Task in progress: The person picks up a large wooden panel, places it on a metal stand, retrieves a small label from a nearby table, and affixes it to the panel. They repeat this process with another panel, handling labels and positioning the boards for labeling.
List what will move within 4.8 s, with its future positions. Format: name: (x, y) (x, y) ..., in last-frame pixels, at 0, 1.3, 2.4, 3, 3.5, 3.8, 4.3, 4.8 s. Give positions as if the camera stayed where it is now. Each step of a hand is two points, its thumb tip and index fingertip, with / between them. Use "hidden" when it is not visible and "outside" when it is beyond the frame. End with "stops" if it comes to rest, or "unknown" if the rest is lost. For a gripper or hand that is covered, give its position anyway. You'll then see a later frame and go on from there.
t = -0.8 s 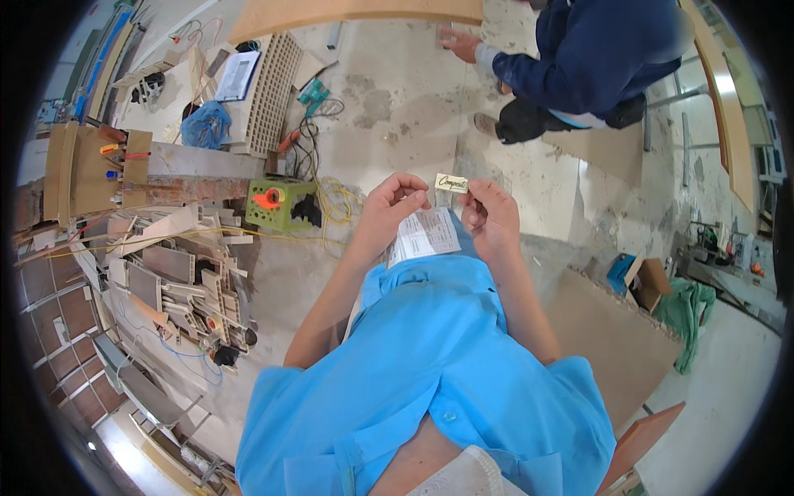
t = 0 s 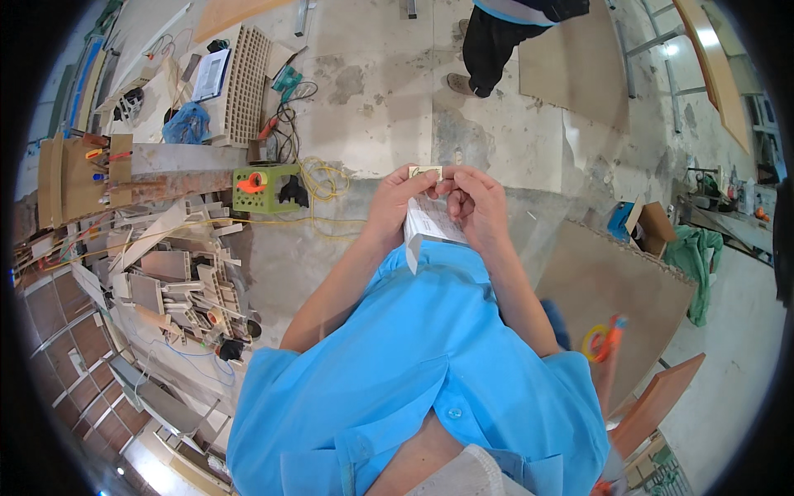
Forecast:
small gold label sticker: (426, 172) (484, 199) hidden hidden hidden hidden (504, 201) hidden
white printed paper slip: (429, 227) (477, 242) (499, 250) (499, 250) (501, 251) (503, 251) (505, 251) (509, 248)
left hand: (432, 174)/(434, 176) (482, 189)/(482, 199) (504, 198)/(503, 218) (505, 199)/(503, 217) (508, 198)/(505, 219) (511, 201)/(507, 220) (513, 201)/(510, 219) (517, 198)/(514, 217)

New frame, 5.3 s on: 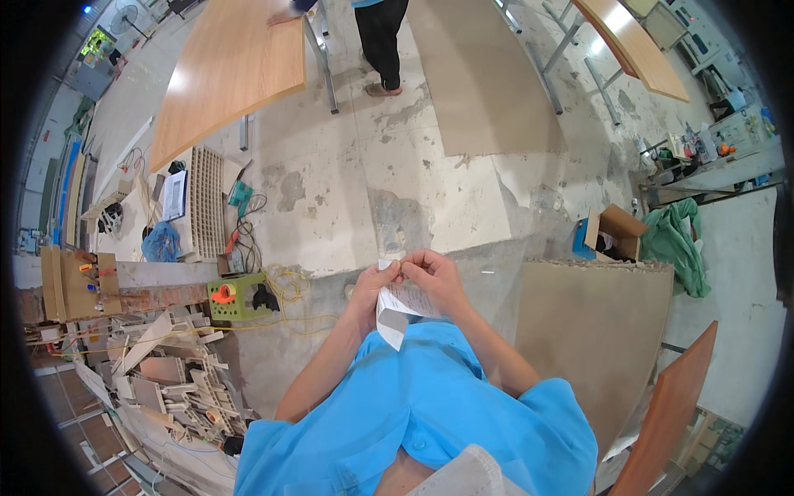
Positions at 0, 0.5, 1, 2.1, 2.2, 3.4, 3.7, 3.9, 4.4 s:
white printed paper slip: (399, 308) (399, 299) (402, 270) (619, 159) (624, 153) (684, 116) (684, 129) (674, 133) (683, 105)
left hand: (392, 259)/(395, 278) (400, 253)/(399, 270) (408, 222)/(409, 238) (629, 141)/(626, 150) (633, 137)/(630, 146) (683, 110)/(681, 113) (681, 129)/(680, 135) (674, 130)/(671, 133) (682, 100)/(680, 102)
right hand: (406, 267)/(401, 266) (410, 257)/(407, 258) (420, 225)/(415, 227) (635, 152)/(633, 148) (636, 148)/(634, 146) (686, 119)/(686, 119) (688, 128)/(689, 129) (687, 148)/(686, 149) (687, 168)/(684, 169)

